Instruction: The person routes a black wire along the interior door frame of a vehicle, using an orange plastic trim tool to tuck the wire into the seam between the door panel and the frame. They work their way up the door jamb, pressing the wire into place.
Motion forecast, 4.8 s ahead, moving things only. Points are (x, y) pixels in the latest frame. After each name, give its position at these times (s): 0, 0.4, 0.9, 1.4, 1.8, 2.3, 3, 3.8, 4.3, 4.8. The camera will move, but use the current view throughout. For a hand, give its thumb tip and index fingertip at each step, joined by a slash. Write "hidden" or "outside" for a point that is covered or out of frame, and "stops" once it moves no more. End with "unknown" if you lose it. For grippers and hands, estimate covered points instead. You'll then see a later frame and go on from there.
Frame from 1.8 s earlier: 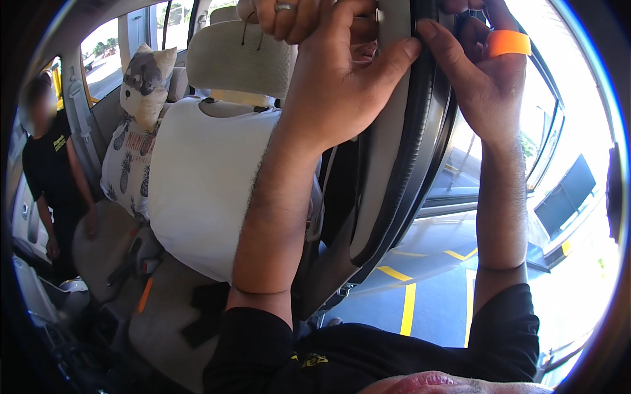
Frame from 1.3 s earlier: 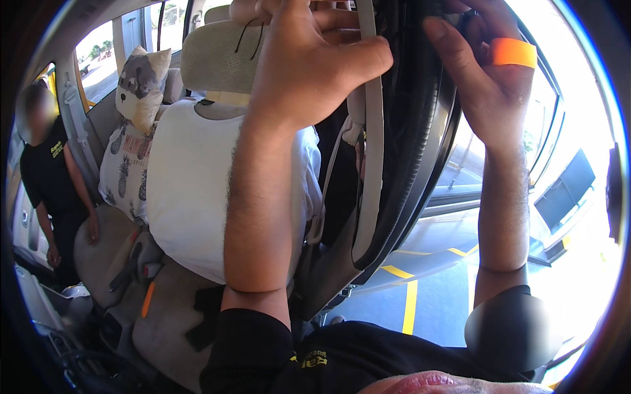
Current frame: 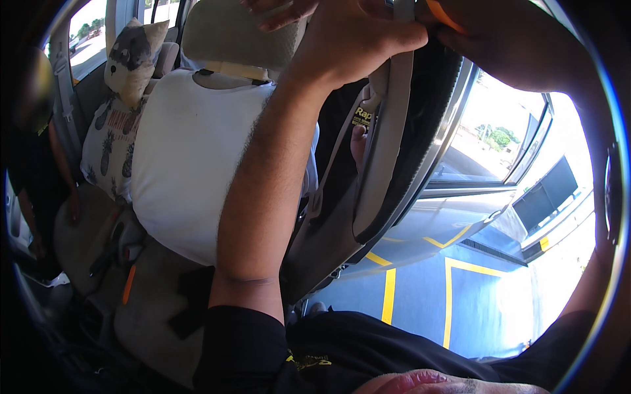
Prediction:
orange plastic trim tool: (449, 20) (447, 100) (446, 146) (550, 143) (528, 136) (467, 182) (427, 177) (423, 181) (473, 183) (456, 36)
beige pillar trim panel: (394, 103) (391, 112) (391, 110) (384, 121) (388, 116) (392, 116) (390, 128) (395, 111) (392, 98) (396, 106)
left hand: (415, 30)/(384, 10) (408, 27)/(379, 11) (412, 19)/(381, 5) (414, 19)/(385, 4) (417, 17)/(385, 5) (428, 23)/(392, 7) (429, 25)/(393, 7) (426, 24)/(387, 9) (414, 28)/(389, 12) (428, 30)/(408, 4)
right hand: (444, 41)/(462, 43) (446, 104)/(430, 87) (458, 143)/(430, 125) (578, 147)/(546, 119) (593, 121)/(544, 100) (464, 166)/(441, 143) (434, 193)/(412, 165) (439, 205)/(415, 167) (491, 208)/(461, 161) (517, 78)/(480, 36)

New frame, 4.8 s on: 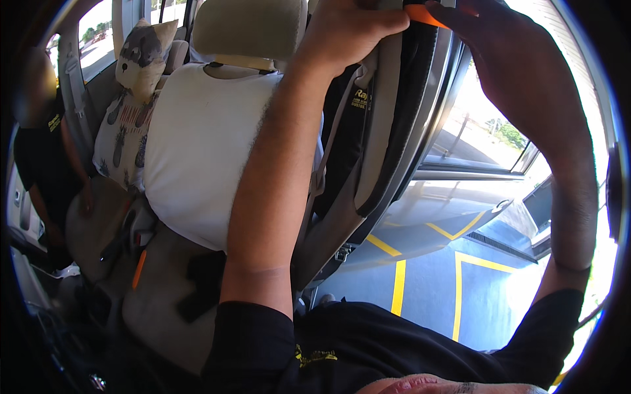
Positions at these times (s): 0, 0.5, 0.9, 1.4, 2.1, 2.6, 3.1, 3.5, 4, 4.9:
orange plastic trim tool: (429, 17) (492, 38) (450, 67) (467, 123) (479, 160) (477, 158) (490, 180) (481, 170) (460, 157) (453, 171)
beige pillar trim panel: (386, 84) (383, 113) (383, 104) (386, 101) (374, 66) stops
left hand: (408, 15)/outside (410, 38)/(385, 7) (403, 71)/(388, 43) (392, 87)/(377, 18) (248, 139)/(258, 125) (211, 198)/(214, 199) (217, 189)/(216, 192) (229, 174)/(228, 177) (221, 190)/(220, 192) (216, 181)/(214, 187)
right hand: (489, 47)/(451, 14) (512, 64)/(492, 30) (457, 91)/(454, 61) (432, 103)/(448, 85) (449, 137)/(464, 122) (440, 138)/(452, 125) (474, 141)/(487, 129) (464, 142)/(475, 132) (436, 139)/(444, 130) (421, 135)/(439, 133)

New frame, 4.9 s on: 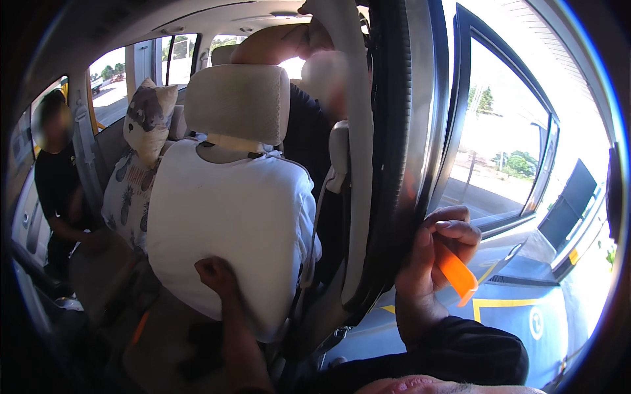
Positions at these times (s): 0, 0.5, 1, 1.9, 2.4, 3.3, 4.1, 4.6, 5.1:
orange plastic trim tool: (455, 271) (442, 271) (436, 273) (442, 280) (427, 277) (407, 93) (426, 47) outside (483, 26)
thin black wire: hidden hidden hidden hidden hidden hidden (363, 102) (407, 42) (404, 61)
beige pillar trim panel: (359, 148) (359, 148) (359, 148) (359, 148) (362, 154) (359, 166) (355, 169) (350, 161) (353, 148)
left hand: (212, 258)/(211, 264) (214, 258)/(212, 260) (211, 255)/(212, 259) (216, 255)/(212, 258) (365, 45)/(357, 5) (337, 47)/(336, 21) (346, 46)/(345, 22) (340, 54)/(342, 28) (343, 54)/(340, 13)
right hand: (417, 231)/(439, 226) (412, 232)/(426, 226) (406, 229)/(417, 229) (434, 233)/(418, 247) (412, 224)/(413, 247) (420, 87)/(385, 72) (438, 50)/(406, 39) (445, 8)/outside (458, 45)/(447, 20)

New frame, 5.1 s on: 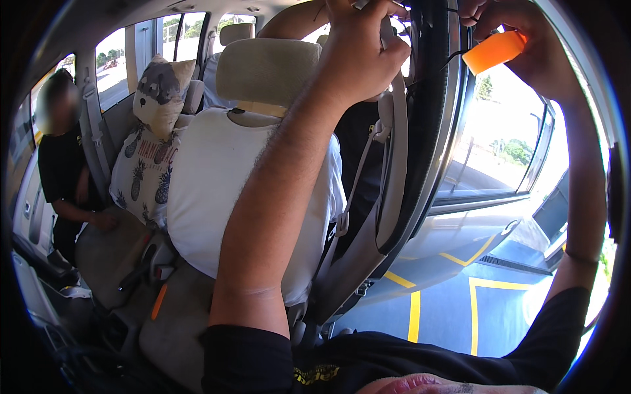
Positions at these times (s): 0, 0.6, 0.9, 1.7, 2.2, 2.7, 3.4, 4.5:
orange plastic trim tool: (501, 47) (425, 84) (422, 82) (448, 225) (438, 259) (453, 267) (397, 289) (408, 241)
thin black wire: (449, 59) (414, 35) (421, 51) (437, 106) (415, 166) (413, 214) (431, 194) (393, 181)
beige pillar trim panel: (398, 113) (399, 118) (398, 122) (400, 120) (403, 133) stops
left hand: (397, 42)/(401, 13) (390, 37)/(399, 7) (393, 36)/(401, 7) (403, 40)/(400, 6) (432, 104)/(406, 85) (391, 202)/(396, 191) (397, 166)/(399, 154) (420, 185)/(417, 159)
right hand: (483, 55)/(480, 40) (451, 75)/(434, 63) (440, 64)/(430, 57) (452, 182)/(452, 185) (412, 253)/(414, 251) (440, 223)/(441, 212) (392, 279)/(397, 269) (404, 244)/(411, 233)

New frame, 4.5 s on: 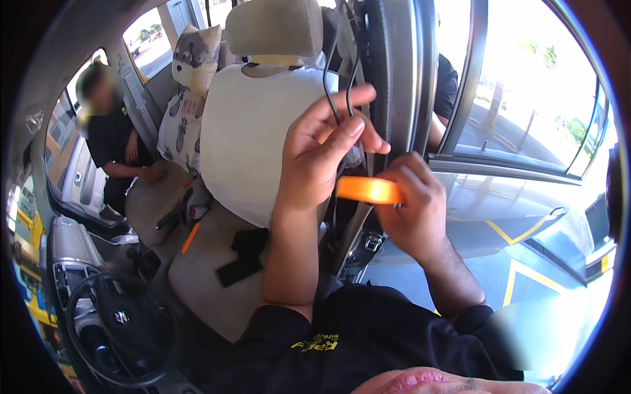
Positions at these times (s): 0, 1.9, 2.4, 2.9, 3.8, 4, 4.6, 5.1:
orange plastic trim tool: (378, 191) hidden hidden hidden outside outside (394, 8) (376, 29)
thin black wire: (343, 118) (356, 31) hidden hidden (373, 32) (367, 19) outside hidden
beige pillar trim panel: (355, 74) (352, 43) (363, 12) (371, 53) (371, 82) (366, 79) (369, 72) (360, 94)
left hand: (356, 119)/(368, 91) (364, 50)/(352, 27) (379, 57)/(383, 55) (368, 104)/(371, 93) (362, 37)/(353, 19) (367, 56)/(365, 36) (365, 17)/outside outside

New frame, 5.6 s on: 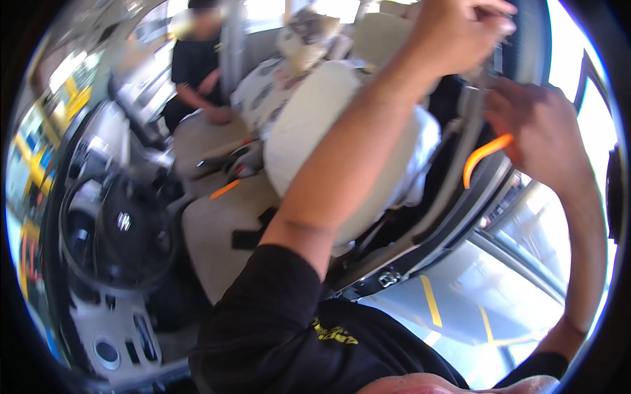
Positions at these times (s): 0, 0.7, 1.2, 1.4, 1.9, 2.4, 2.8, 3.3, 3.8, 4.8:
orange plastic trim tool: (490, 148) hidden hidden hidden hidden (598, 108) hidden hidden (499, 37) (523, 80)
thin black wire: hidden hidden hidden hidden hidden hidden (484, 89) (493, 76) (493, 78) hidden
beige pillar trim panel: (469, 133) (467, 136) (467, 114) (477, 110) (465, 118) (470, 127) (469, 124) (470, 126) (467, 136) (463, 151)
left hand: (496, 17)/(498, 4) (502, 52)/(503, 40) (489, 76)/(486, 28) (489, 33)/(489, 9) (505, 83)/(495, 28) (482, 56)/(489, 15) (475, 97)/(476, 61) (487, 87)/(485, 71) (489, 89)/(489, 79) (478, 103)/(492, 47)
right hand: (498, 120)/(494, 106) (546, 29)/(554, 26) unknown

